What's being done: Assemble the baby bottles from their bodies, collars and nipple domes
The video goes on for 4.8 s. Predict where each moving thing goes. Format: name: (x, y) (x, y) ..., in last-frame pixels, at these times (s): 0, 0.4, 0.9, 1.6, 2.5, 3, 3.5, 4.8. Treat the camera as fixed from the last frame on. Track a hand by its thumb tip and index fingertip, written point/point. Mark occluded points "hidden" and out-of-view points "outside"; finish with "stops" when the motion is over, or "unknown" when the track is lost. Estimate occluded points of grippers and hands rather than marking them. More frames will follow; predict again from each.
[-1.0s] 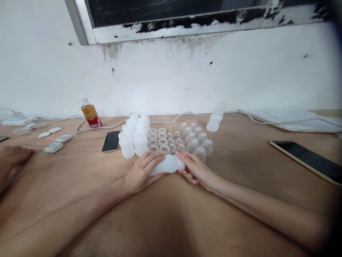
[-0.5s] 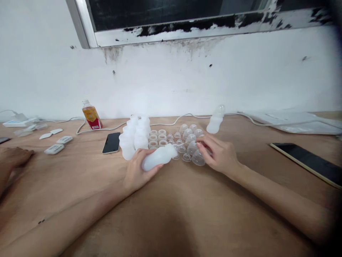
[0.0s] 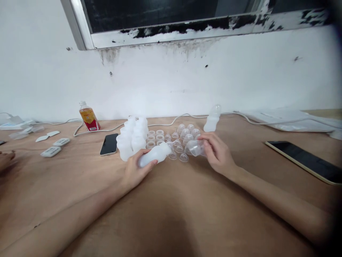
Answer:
frosted baby bottle with collar: (155, 155) (155, 156) (157, 158) (160, 165) (199, 115) (222, 131) stops
clear dome cap: (194, 148) (184, 149) (183, 149) (184, 157) (242, 107) (229, 115) stops
left hand: (155, 160)/(153, 153) (156, 160)/(153, 153) (158, 162)/(155, 155) (160, 167)/(159, 160) (160, 165)/(162, 160) (163, 171)/(162, 168) (163, 172)/(162, 170) (158, 176)/(163, 168)
right hand: (201, 145)/(195, 143) (194, 148)/(189, 143) (190, 152)/(187, 144) (185, 164)/(179, 151) (231, 120)/(234, 101) (221, 119)/(230, 111) (218, 116)/(231, 108) (171, 182)/(159, 171)

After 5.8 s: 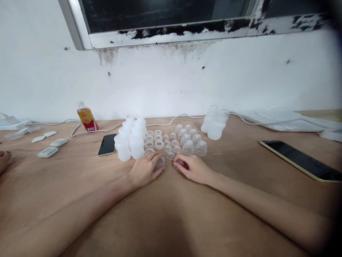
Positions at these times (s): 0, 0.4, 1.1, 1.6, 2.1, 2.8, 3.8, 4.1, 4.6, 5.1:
translucent collar ring: (160, 162) (159, 155) (161, 157) (162, 158) (163, 159) (167, 163) (166, 159) stops
clear silicone nipple: (177, 165) (178, 165) (180, 153) (173, 152) (166, 155) (167, 160) (166, 157) (167, 161) stops
left hand: (164, 168)/(165, 156) (161, 162)/(158, 152) (163, 165)/(162, 152) (164, 164)/(163, 150) (166, 166)/(166, 151) (166, 160)/(164, 158) (166, 161)/(163, 159) (165, 162)/(162, 159) (164, 163)/(161, 161) (162, 163)/(161, 161)
right hand: (176, 162)/(176, 164) (177, 169)/(175, 165) (179, 156)/(177, 149) (171, 156)/(169, 148) (169, 159)/(165, 148) (169, 160)/(169, 160) (168, 161)/(162, 156) (170, 161)/(161, 155) stops

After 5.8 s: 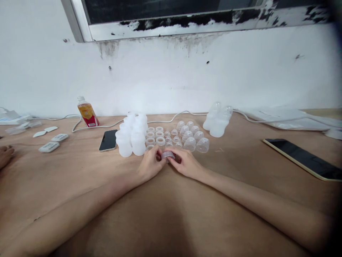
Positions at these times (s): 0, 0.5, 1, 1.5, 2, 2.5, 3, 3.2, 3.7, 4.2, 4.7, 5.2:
frosted baby bottle body: (138, 143) (138, 143) (138, 143) (140, 141) (155, 152) (159, 151) (160, 157) (156, 162) (153, 162) (154, 161) (155, 160) (158, 154)
translucent collar ring: (168, 155) (166, 156) (168, 157) (168, 145) (172, 145) (175, 146) (175, 155) (175, 158) (174, 157) (174, 158) (174, 156) (174, 153)
clear silicone nipple: (168, 156) (166, 156) (168, 157) (169, 148) (176, 147) (180, 147) (180, 155) (181, 157) (179, 157) (179, 157) (181, 156) (181, 152)
left hand: (165, 159)/(162, 157) (165, 155)/(163, 154) (165, 155)/(164, 155) (150, 142)/(146, 126) (159, 153)/(157, 136) (163, 157)/(159, 146) (161, 166)/(164, 154) (161, 164)/(160, 165) (160, 158)/(160, 166) (160, 159)/(159, 165) (161, 160)/(160, 161) (162, 162)/(164, 149)
right hand: (171, 158)/(161, 153) (169, 156)/(160, 148) (170, 155)/(161, 149) (173, 147)/(169, 140) (174, 148)/(178, 141) (175, 149)/(176, 138) (175, 163)/(171, 151) (175, 166)/(171, 154) (175, 163)/(169, 155) (174, 165)/(168, 154) (174, 165)/(169, 151) (178, 157)/(173, 142)

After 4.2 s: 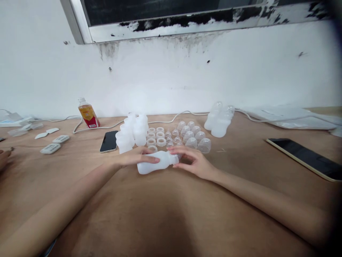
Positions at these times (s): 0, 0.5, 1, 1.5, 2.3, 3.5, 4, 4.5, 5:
frosted baby bottle body: (155, 162) (156, 161) (159, 155) (161, 158) (161, 160) (155, 146) (153, 144) (157, 148) (161, 154)
clear dome cap: (204, 145) (204, 145) (204, 145) (204, 145) (204, 145) hidden (182, 134) (181, 139) (181, 144)
translucent collar ring: (175, 158) (175, 157) (175, 154) (175, 156) (176, 158) (165, 141) (163, 138) (167, 143) (174, 147)
clear silicone nipple: (181, 158) (182, 157) (182, 153) (182, 155) (182, 158) (170, 138) (167, 135) (172, 140) (180, 144)
left hand: (161, 160)/(160, 166) (162, 161)/(161, 162) (163, 163)/(164, 149) (164, 166)/(165, 150) (164, 167)/(165, 155) (158, 152)/(154, 141) (157, 150)/(153, 140) (160, 154)/(156, 143) (166, 158)/(165, 150)
right hand: (175, 166)/(169, 155) (175, 166)/(170, 152) (179, 158)/(173, 142) (179, 157)/(175, 148) (175, 167)/(172, 153) unknown

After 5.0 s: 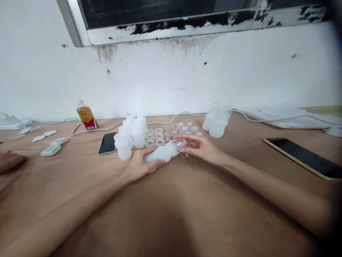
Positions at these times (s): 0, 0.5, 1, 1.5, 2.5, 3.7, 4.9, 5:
frosted baby bottle body: (160, 156) (160, 168) (219, 141) (230, 134) (226, 134) stops
clear dome cap: (180, 145) (183, 149) (236, 114) (240, 117) stops
translucent collar ring: (173, 148) (177, 153) (232, 122) (237, 124) stops
clear silicone nipple: (178, 146) (182, 149) (236, 115) (240, 117) stops
translucent collar ring: hidden (151, 152) (151, 152) (151, 152) (151, 152) (153, 152) (159, 152) (158, 151)
clear silicone nipple: (171, 153) (171, 153) (171, 153) (171, 153) (171, 153) (172, 153) (175, 144) (175, 143)
left hand: (164, 160)/(164, 151) (161, 155)/(171, 161) (169, 164)/(177, 161) unknown
right hand: (181, 151)/(173, 139) (184, 155)/(173, 142) (230, 111)/(224, 111) (231, 118)/(238, 118) (169, 177)/(163, 163) (176, 160)/(168, 149) (175, 148)/(173, 147) (172, 146)/(172, 145)

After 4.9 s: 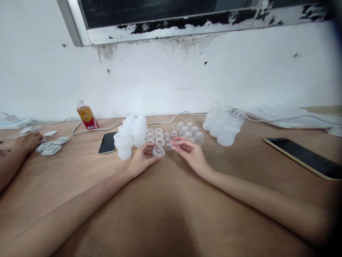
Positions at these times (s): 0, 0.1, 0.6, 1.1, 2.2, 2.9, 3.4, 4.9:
translucent collar ring: (159, 151) (158, 150) (158, 152) (159, 153) (162, 156) (164, 160) stops
clear silicone nipple: (175, 143) (175, 143) (169, 147) (162, 150) (163, 154) (164, 158) stops
left hand: (160, 157)/(158, 147) (160, 156)/(157, 146) (160, 158)/(157, 148) (163, 159)/(160, 149) (159, 158)/(161, 156) (160, 158)/(162, 156) (161, 159)/(162, 155) (158, 165)/(160, 160)
right hand: (175, 148)/(174, 147) (172, 145)/(172, 145) (170, 145)/(169, 140) (164, 155)/(162, 155) (163, 155)/(159, 154) (164, 155)/(156, 153) (165, 155)/(156, 151) (168, 160)/(157, 156)

